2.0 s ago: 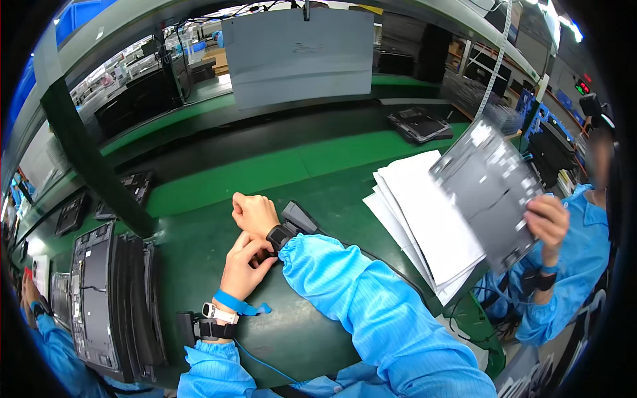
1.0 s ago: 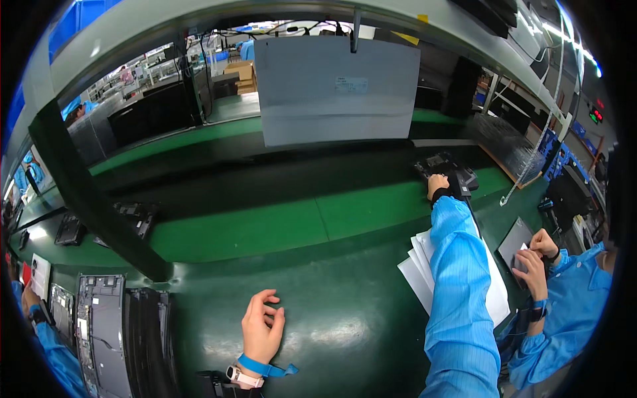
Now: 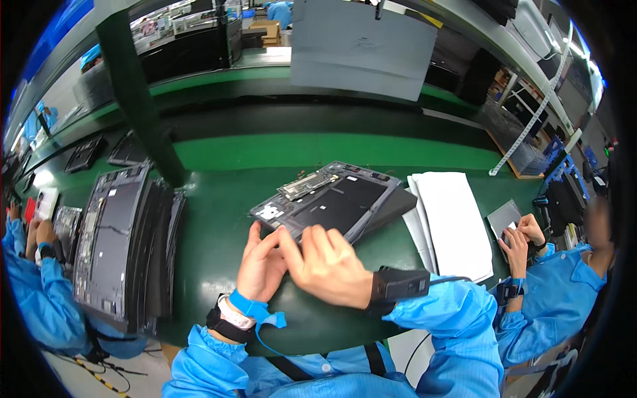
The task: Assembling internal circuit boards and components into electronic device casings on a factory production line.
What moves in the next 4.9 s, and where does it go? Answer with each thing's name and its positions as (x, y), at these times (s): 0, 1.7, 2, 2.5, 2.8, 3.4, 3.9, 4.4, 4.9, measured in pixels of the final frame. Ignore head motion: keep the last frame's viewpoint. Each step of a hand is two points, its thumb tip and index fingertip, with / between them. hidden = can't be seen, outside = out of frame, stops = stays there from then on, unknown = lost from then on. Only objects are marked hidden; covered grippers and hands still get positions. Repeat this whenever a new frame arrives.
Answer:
gray tablet casing on black foam pad: (328, 203) (295, 308) stops
circuit board with metal shield: (308, 185) (294, 269) (296, 259) (311, 268) (309, 278) (310, 282) stops
left hand: (277, 231)/(266, 214) (282, 277)/(281, 259) (301, 265)/(293, 249) (316, 276)/(313, 269) (310, 276)/(309, 270) (306, 282)/(307, 271) (305, 282)/(305, 273) (305, 283)/(303, 273) (305, 285)/(300, 241)
right hand: (304, 259)/(293, 227) (334, 264)/(330, 258) (331, 268)/(329, 264) (328, 279)/(328, 274) (330, 277)/(329, 270) (334, 271)/(333, 267) stops

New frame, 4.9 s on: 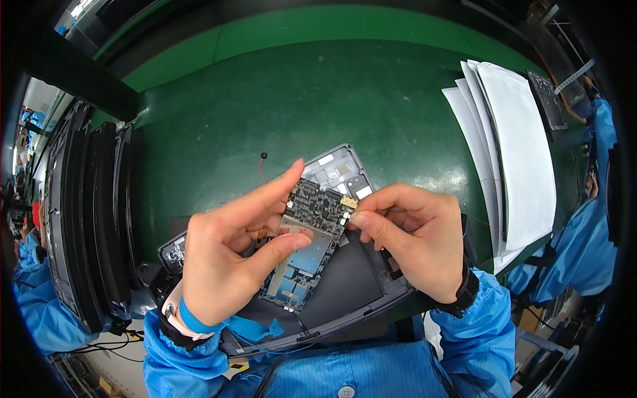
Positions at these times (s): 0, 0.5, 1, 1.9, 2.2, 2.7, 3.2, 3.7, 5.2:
circuit board with metal shield: (307, 243) (300, 235) (299, 227) (291, 218) (298, 223) (294, 222) (301, 220) (304, 230) (269, 200)
left hand: (300, 242)/(289, 162) (293, 232)/(282, 158) (301, 220)/(290, 149) (292, 211)/(296, 198) (305, 219)/(305, 209) (300, 226)/(300, 211) (303, 230)/(303, 215) (301, 235)/(303, 206) (259, 208)/(242, 134)
right hand: (353, 218)/(352, 208) (380, 216)/(378, 187) (399, 243)/(398, 245) (387, 184)/(377, 166) (349, 227)/(336, 201) (343, 230)/(324, 205) (333, 229)/(334, 218) (356, 214)/(356, 203) (336, 214)/(337, 200)

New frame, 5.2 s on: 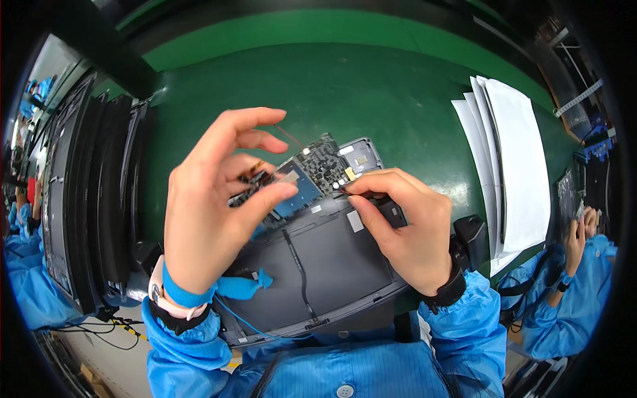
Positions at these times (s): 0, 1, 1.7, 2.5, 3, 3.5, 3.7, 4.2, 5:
gray tablet casing on black foam pad: (304, 249) (304, 249) (304, 249) (304, 249) (296, 247) (266, 266) (278, 199) (276, 4) outside
circuit board with metal shield: (296, 183) (263, 217) (245, 218) (262, 219) (256, 222) (211, 241) (238, 162) outside outside
left hand: (286, 189)/(279, 116) (202, 171)/(208, 130) (121, 158)/(111, 134) (126, 162)/(117, 142) (140, 161)/(131, 146) (120, 157)/(113, 145) (119, 158)/(110, 143) (296, 115)/(289, 96) (265, 91)/(264, 86)
right hand: (355, 203)/(359, 189) (322, 228)/(312, 214) (255, 245)/(235, 221) (420, 200)/(426, 151) (420, 220)/(404, 194) (420, 223)/(402, 188) (441, 180)/(422, 147) (369, 22)/(364, 17) (310, 33)/(321, 8)

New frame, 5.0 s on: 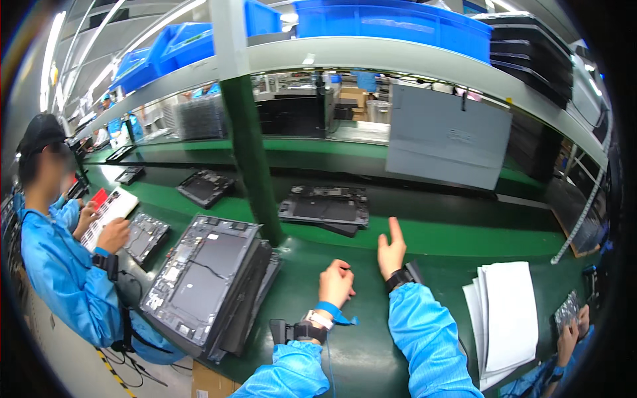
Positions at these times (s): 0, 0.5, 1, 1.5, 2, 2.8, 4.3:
gray tablet casing on black foam pad: hidden hidden (541, 239) (541, 239) (541, 239) (541, 239) (518, 232)
left hand: (349, 272)/(348, 268) (337, 245)/(342, 245) (352, 254)/(352, 248) (354, 257)/(355, 251) (355, 258)/(357, 252) (357, 260)/(357, 254) (379, 276)/(381, 268)
right hand: (383, 236)/(392, 217) (363, 255)/(369, 230) (363, 255)/(370, 232) (364, 259)/(365, 236) (362, 259)/(362, 240) (358, 260)/(356, 247) (518, 239)/(519, 240)

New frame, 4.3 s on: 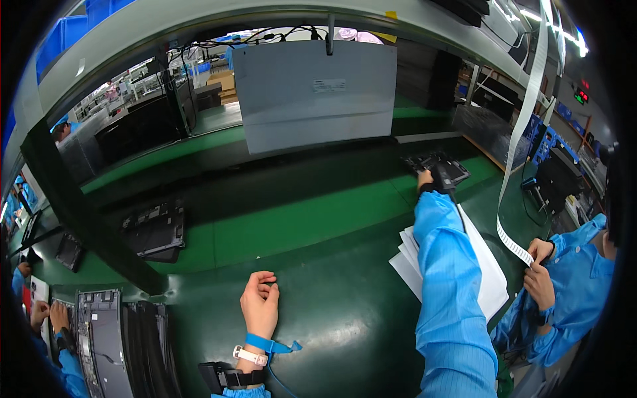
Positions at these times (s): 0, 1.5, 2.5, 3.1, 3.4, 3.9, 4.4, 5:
gray tablet casing on black foam pad: (437, 168) (275, 361) (297, 388) stops
circuit board with metal shield: hidden (263, 317) (286, 370) (288, 366) (285, 362) (304, 372) stops
left hand: (285, 283)/(283, 273) (229, 367)/(233, 343) (284, 383)/(283, 364) (288, 376)/(278, 357) (286, 351)/(281, 344) (312, 370)/(308, 363) (306, 369)/(307, 361) (305, 370)/(304, 354)
right hand: (439, 174)/(440, 175) (310, 392)/(299, 373) (337, 358)/(335, 352) (322, 356)/(317, 351) (325, 350)/(319, 347) (327, 363)/(323, 360) (326, 365)/(324, 361) (328, 355)/(328, 351)

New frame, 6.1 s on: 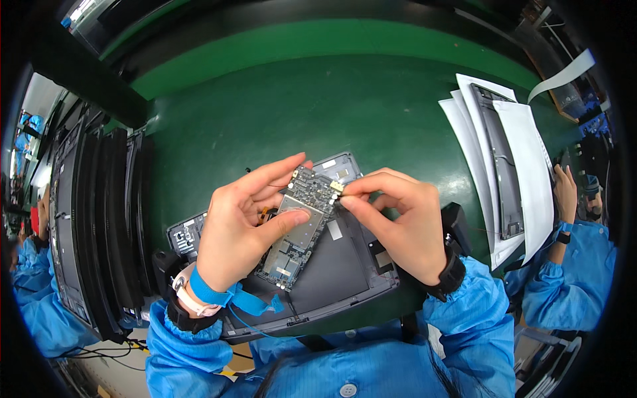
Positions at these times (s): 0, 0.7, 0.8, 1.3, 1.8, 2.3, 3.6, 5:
circuit board with metal shield: (302, 227) (296, 220) (294, 219) (298, 220) (307, 222) (305, 219) (308, 230) (278, 211)
left hand: (304, 218)/(300, 152) (302, 209)/(297, 150) (301, 207)/(294, 148) (306, 205)/(300, 153) (317, 235)/(320, 220) (313, 227)/(311, 215) (308, 224)/(301, 164) (277, 212)/(288, 182)
right hand: (348, 201)/(350, 190) (416, 320)/(405, 316) (414, 320)/(404, 315) (405, 303)/(402, 302) (343, 230)/(339, 223) (332, 226)/(333, 222) (350, 210)/(350, 204) (343, 221)/(332, 212)

